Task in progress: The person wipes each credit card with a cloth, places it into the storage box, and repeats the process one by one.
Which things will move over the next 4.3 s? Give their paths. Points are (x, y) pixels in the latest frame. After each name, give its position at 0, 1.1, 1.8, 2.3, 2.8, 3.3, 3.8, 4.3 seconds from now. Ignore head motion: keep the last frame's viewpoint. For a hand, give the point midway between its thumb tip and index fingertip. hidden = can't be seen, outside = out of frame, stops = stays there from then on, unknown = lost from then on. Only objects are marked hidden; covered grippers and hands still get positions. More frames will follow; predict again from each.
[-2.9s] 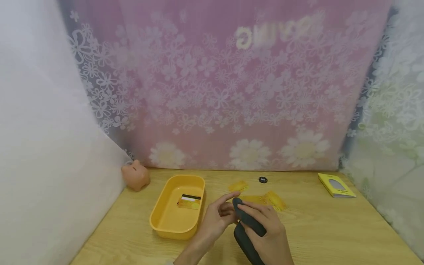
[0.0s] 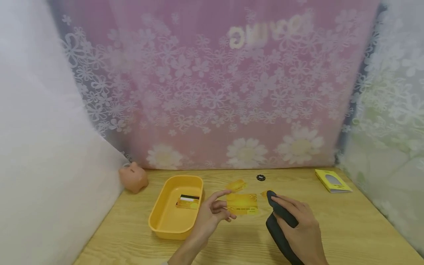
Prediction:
black handheld wiping tool: (282, 225) (284, 220) (264, 223) (247, 230) (251, 226) (268, 224) (271, 225) (244, 230)
yellow credit card: (242, 205) (239, 207) (243, 198) (251, 199) (244, 203) stops
right hand: (277, 205) (281, 203) (260, 206) (241, 212) (246, 211) (264, 205) (267, 205) (239, 213)

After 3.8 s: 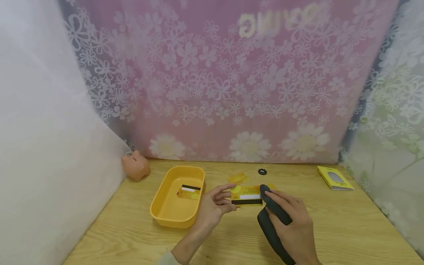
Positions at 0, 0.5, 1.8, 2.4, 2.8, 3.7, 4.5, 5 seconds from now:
black handheld wiping tool: (274, 220) (247, 224) (311, 223) (321, 224) (320, 225) (316, 225) (310, 221) (306, 220)
yellow credit card: (246, 195) (249, 195) (204, 184) (188, 184) (189, 189) (189, 193) stops
left hand: (240, 195) (244, 196) (199, 183) (183, 182) (186, 187) (188, 180) (240, 167) (239, 178)
right hand: (271, 201) (242, 207) (307, 203) (317, 202) (315, 203) (313, 203) (306, 196) (303, 197)

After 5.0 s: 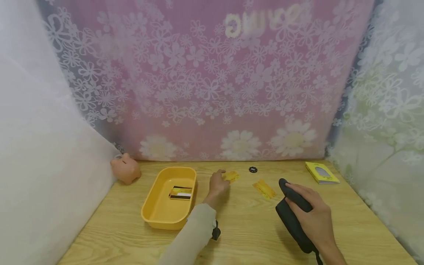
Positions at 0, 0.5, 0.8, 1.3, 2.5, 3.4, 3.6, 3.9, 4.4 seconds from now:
black handheld wiping tool: (294, 214) (295, 214) (294, 215) (290, 217) (254, 220) (245, 222) (252, 219) (267, 217) (255, 220)
yellow credit card: (231, 177) (230, 178) (230, 180) (228, 184) (228, 196) (235, 200) (234, 200) (235, 200) (231, 194)
left hand: (230, 176) (229, 180) (229, 185) (227, 185) (224, 194) (231, 198) (230, 197) (228, 197) (226, 193)
right hand: (291, 192) (292, 191) (290, 193) (286, 194) (249, 200) (240, 203) (247, 200) (262, 195) (249, 200)

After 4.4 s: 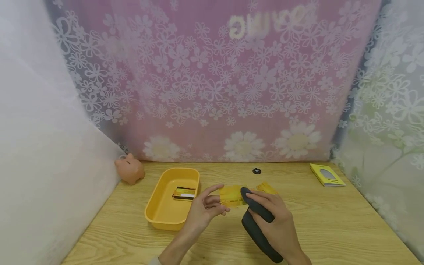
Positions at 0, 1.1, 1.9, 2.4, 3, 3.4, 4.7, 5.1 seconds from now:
black handheld wiping tool: (258, 222) (248, 225) (269, 223) (244, 228) (263, 225) (271, 225) (268, 222) (268, 222)
yellow credit card: (234, 196) (238, 198) (235, 200) (242, 200) (235, 203) (234, 203) (233, 202) (235, 197)
right hand: (252, 202) (242, 207) (264, 202) (239, 211) (256, 207) (267, 204) (264, 201) (264, 200)

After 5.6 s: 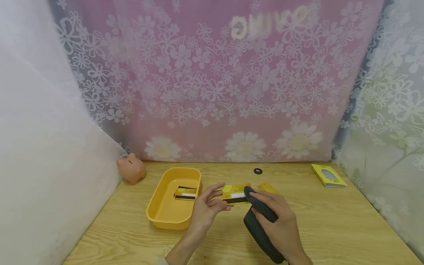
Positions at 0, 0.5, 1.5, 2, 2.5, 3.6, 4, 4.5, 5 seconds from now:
black handheld wiping tool: (261, 222) (239, 228) (268, 221) (248, 226) (240, 229) (272, 223) (251, 228) (246, 230) (275, 225)
yellow credit card: (237, 194) (243, 194) (239, 197) (242, 196) (245, 197) (234, 198) (238, 203) (242, 202) (231, 204)
left hand: (231, 192) (237, 195) (233, 197) (236, 196) (238, 199) (228, 198) (232, 201) (234, 201) (223, 202)
right hand: (255, 202) (233, 210) (264, 200) (243, 207) (233, 211) (267, 201) (246, 209) (240, 213) (271, 204)

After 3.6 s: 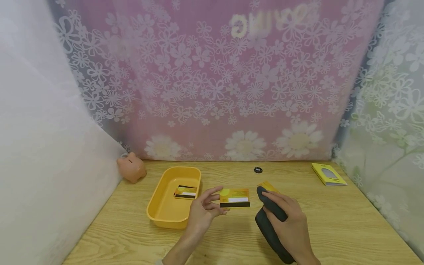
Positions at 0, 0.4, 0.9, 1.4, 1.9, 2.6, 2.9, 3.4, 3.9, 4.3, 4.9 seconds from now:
black handheld wiping tool: (272, 222) (251, 227) (246, 229) (275, 224) (297, 222) (301, 225) (303, 225) (303, 224) (305, 223) stops
yellow credit card: (235, 197) (238, 202) (242, 201) (231, 203) (193, 182) (186, 191) stops
left hand: (228, 197) (232, 200) (234, 200) (223, 201) (187, 182) (181, 187) (183, 186) (183, 181) (225, 169) (262, 187) (268, 199)
right hand: (267, 200) (246, 208) (240, 212) (271, 203) (292, 200) (296, 203) (297, 203) (299, 201) (303, 199) (300, 196) (301, 196)

